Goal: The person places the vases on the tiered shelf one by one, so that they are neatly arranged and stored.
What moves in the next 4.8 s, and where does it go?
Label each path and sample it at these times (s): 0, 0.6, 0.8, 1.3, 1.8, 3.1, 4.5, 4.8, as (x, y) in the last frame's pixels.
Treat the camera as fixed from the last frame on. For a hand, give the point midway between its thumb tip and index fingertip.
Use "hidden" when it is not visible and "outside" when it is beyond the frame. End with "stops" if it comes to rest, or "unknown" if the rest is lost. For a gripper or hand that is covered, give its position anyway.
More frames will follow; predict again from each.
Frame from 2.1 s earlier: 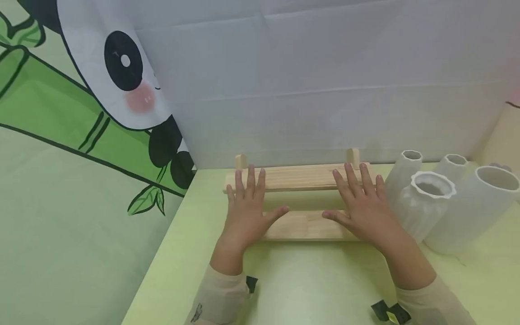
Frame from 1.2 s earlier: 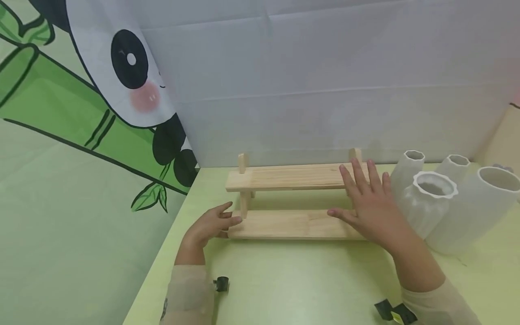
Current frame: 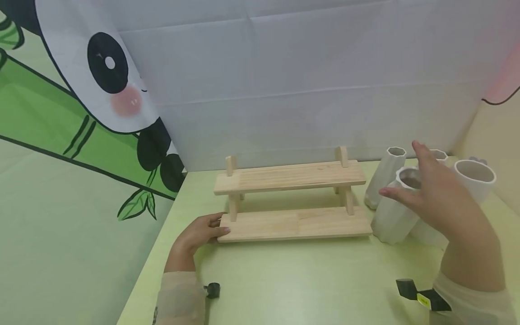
ribbed white vase with scalloped rim: (397, 209) (396, 203) (395, 201) (394, 200) (393, 203) (373, 194) (322, 193) (316, 188)
right hand: (389, 165) (387, 164) (387, 161) (386, 159) (391, 158) (369, 152) (311, 151) (303, 147)

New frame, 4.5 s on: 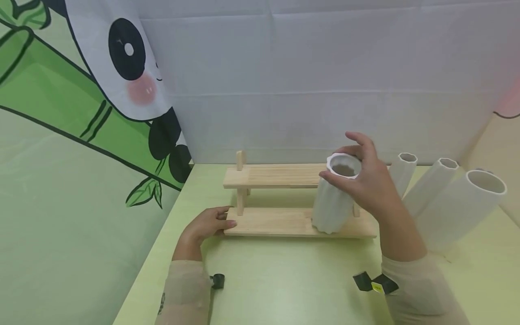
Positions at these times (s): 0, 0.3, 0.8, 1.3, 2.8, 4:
ribbed white vase with scalloped rim: (335, 196) (329, 191) (317, 186) (301, 190) (269, 188) (261, 190)
right hand: (327, 153) (319, 149) (305, 146) (288, 148) (249, 149) (241, 155)

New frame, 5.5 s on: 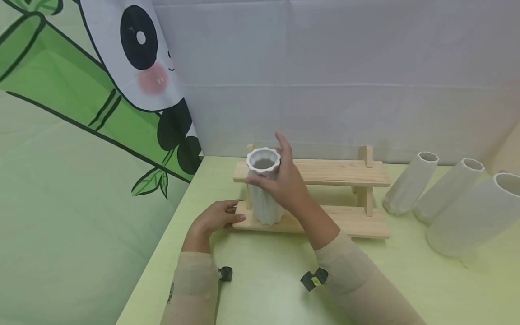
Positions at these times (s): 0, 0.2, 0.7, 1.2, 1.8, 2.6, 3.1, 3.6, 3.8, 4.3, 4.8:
large smooth white vase: (478, 216) (478, 216) (478, 216) (478, 216) (478, 216) (478, 216) (478, 216) (504, 267) stops
right hand: (255, 156) (263, 158) (297, 182) (333, 196) (395, 183) (517, 181) (517, 190) (504, 196) (500, 197) (478, 201) (481, 200)

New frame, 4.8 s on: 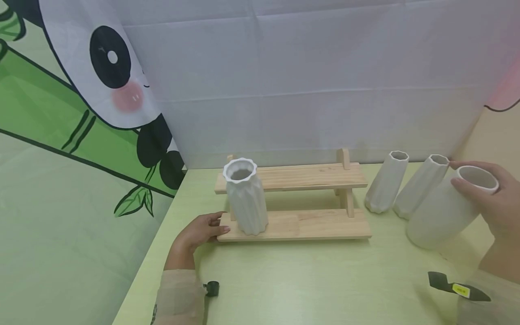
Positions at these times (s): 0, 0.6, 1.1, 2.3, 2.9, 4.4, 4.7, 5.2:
large smooth white vase: (448, 209) (453, 207) (441, 206) (408, 201) (393, 195) (345, 191) (342, 188) (339, 187)
right hand: (444, 174) (452, 170) (435, 171) (405, 167) (388, 162) (330, 156) (327, 154) (323, 154)

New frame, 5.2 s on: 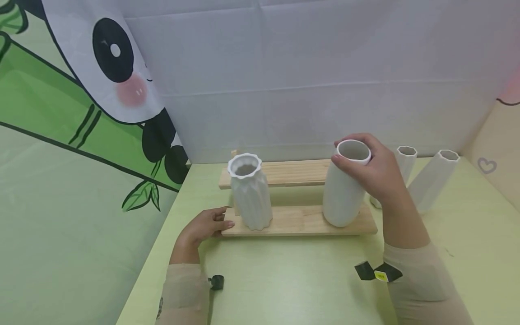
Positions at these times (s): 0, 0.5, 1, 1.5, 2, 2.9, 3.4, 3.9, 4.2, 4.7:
right hand: (329, 150) (335, 148) (334, 149) (334, 150) (334, 149) (347, 146) (379, 151) (422, 142) (446, 137) (441, 143)

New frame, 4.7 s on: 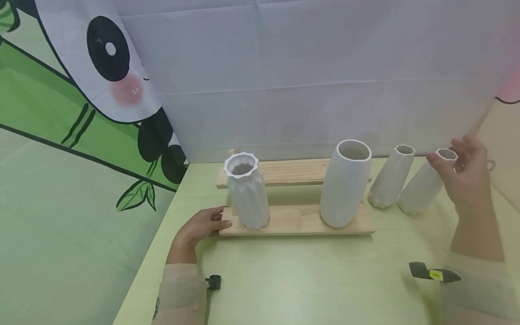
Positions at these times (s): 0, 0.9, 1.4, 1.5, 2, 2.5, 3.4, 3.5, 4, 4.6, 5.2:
slender faceted white vase: (425, 183) (423, 182) (423, 183) (424, 184) (433, 182) (433, 184) (423, 191) (420, 193) (407, 199) (394, 206) (390, 212)
right hand: (439, 147) (425, 150) (423, 154) (424, 155) (432, 149) (431, 149) (415, 159) (412, 159) (400, 165) (385, 173) (380, 178)

